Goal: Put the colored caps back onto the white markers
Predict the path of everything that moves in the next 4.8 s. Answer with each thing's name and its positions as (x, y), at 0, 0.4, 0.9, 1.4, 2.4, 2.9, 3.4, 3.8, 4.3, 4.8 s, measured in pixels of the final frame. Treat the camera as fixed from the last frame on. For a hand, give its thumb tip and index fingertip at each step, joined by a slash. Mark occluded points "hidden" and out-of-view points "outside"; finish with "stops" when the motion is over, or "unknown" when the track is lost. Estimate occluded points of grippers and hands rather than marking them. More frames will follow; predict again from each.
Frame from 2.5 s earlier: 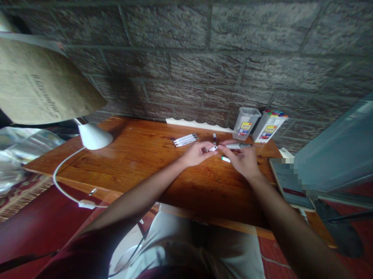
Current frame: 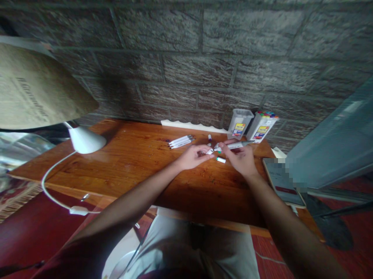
white dual-tip marker: (235, 145) (231, 146) (248, 138) (240, 141) (240, 140) (239, 140) (236, 143) (231, 147) (239, 140) (237, 141)
right hand: (221, 145)/(221, 145) (218, 149)/(217, 147) (236, 136)/(235, 137) (228, 139)/(228, 139) (227, 139)/(228, 140) (226, 140)/(225, 138) (223, 145)/(221, 144) (222, 146)/(220, 143) (224, 143)/(225, 140) (224, 145)/(225, 144)

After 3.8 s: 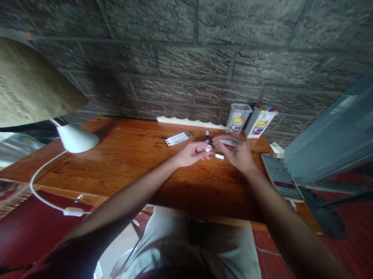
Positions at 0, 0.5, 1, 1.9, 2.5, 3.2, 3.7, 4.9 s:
white dual-tip marker: (229, 143) (237, 135) (236, 136) (245, 130) (235, 132) (225, 141) (223, 143) (231, 158)
white dual-tip marker: (178, 140) (178, 140) (178, 140) (178, 140) (178, 140) (178, 140) (178, 140) (191, 139)
white marker cap with dark end: (208, 148) (212, 151) (212, 151) (211, 150) (211, 150) (204, 142) (204, 148) (205, 153)
left hand: (214, 156)/(214, 154) (214, 157)/(216, 155) (215, 157)/(215, 156) (215, 157)/(216, 154) (214, 156)/(215, 153) (209, 147)/(206, 145) (208, 151)/(207, 149) (189, 142)/(190, 138)
right hand: (220, 142)/(218, 139) (222, 139)/(223, 136) (222, 140)/(224, 140) (231, 133)/(232, 133) (224, 137)/(224, 139) (216, 150)/(215, 144) (216, 149)/(216, 148) (222, 146)/(226, 149)

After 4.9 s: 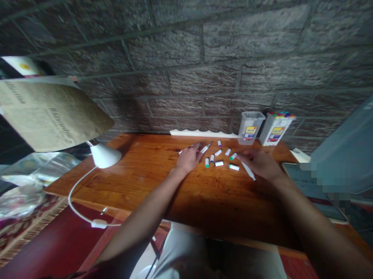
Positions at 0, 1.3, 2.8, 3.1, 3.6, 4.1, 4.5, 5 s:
white dual-tip marker: (203, 150) (250, 150) (248, 152) (245, 151) (252, 149) (246, 155) (241, 155) (251, 153)
white marker cap with dark end: (219, 164) (219, 163) (217, 155) (218, 157) (216, 156) (217, 157) (217, 159) (214, 157)
left hand: (202, 153)/(203, 149) (221, 164)/(221, 162) (223, 160)/(222, 156) (224, 162)/(222, 158) (223, 160)/(220, 156) (224, 161)/(221, 158) (223, 162)/(222, 160) (219, 160)/(219, 154)
right hand: (236, 156)/(240, 159) (253, 134)/(251, 140) (230, 154)/(229, 151) (234, 153)/(232, 149) (236, 151)/(235, 146) (231, 157)/(228, 153) (229, 160)/(226, 156) (244, 152)/(251, 161)

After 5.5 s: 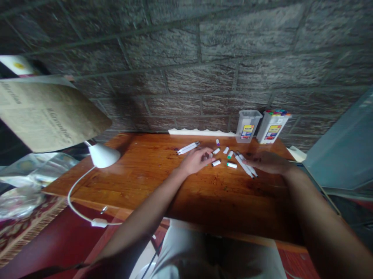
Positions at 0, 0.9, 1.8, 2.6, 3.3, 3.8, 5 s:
white dual-tip marker: (188, 149) (221, 155) (250, 147) (253, 146) (246, 150) (253, 147) (246, 151)
white marker cap with dark end: (216, 163) (216, 163) (222, 158) (219, 154) stops
left hand: (212, 158)/(212, 153) (221, 159)/(221, 150) (222, 162)/(228, 152) (221, 159)/(220, 153) stops
right hand: (242, 160)/(253, 169) (228, 150)/(224, 151) (258, 129)/(250, 138) (236, 147)/(235, 143) (236, 146)/(235, 142) (236, 146)/(235, 145) (230, 152)/(229, 150)

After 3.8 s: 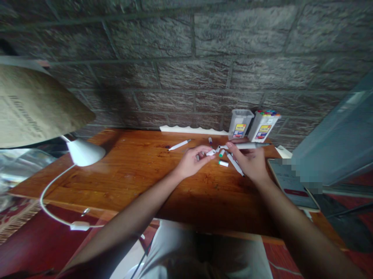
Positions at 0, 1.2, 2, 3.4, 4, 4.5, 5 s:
white dual-tip marker: (245, 146) (237, 149) (246, 142) hidden (225, 172) stops
white dual-tip marker: (179, 145) (179, 145) (179, 145) (199, 138) (206, 141) (232, 143) (238, 143)
white marker cap with dark end: (210, 153) (210, 153) (211, 155) (209, 165) (209, 165) (209, 165) (208, 153)
left hand: (214, 158)/(213, 153) (214, 158)/(214, 154) (214, 160)/(215, 154) (196, 144)/(196, 142) (202, 145)/(205, 145) (215, 159)/(214, 159) (211, 152)/(212, 144)
right hand: (228, 145)/(228, 143) (222, 151)/(221, 148) (233, 141)/(232, 142) unknown

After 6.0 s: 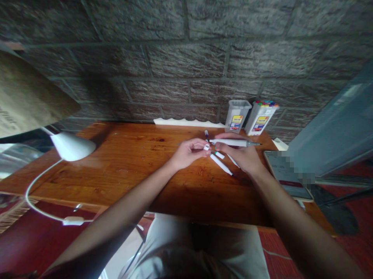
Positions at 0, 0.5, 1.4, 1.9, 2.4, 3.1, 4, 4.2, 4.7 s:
white dual-tip marker: (233, 142) (229, 143) (232, 142) (231, 142) (243, 131) (233, 136) (218, 138) (217, 142) (173, 120)
white marker cap with dark end: (206, 147) (207, 147) (207, 147) (208, 148) (197, 139) (203, 146) (205, 148) (201, 148) (176, 135)
left hand: (211, 155)/(210, 147) (211, 153)/(212, 150) (212, 154)/(213, 150) (212, 153)/(214, 150) (202, 145)/(202, 141) (207, 150)/(205, 145) (210, 153)/(208, 150) (210, 151)/(210, 146) (175, 122)/(182, 128)
right hand: (216, 144)/(216, 139) (215, 145)/(214, 141) (216, 145)/(215, 141) (216, 147)/(215, 143) (232, 131)/(232, 140) (221, 134)/(224, 144) (212, 144)/(211, 142) (210, 147)/(209, 145) (206, 150)/(199, 146)

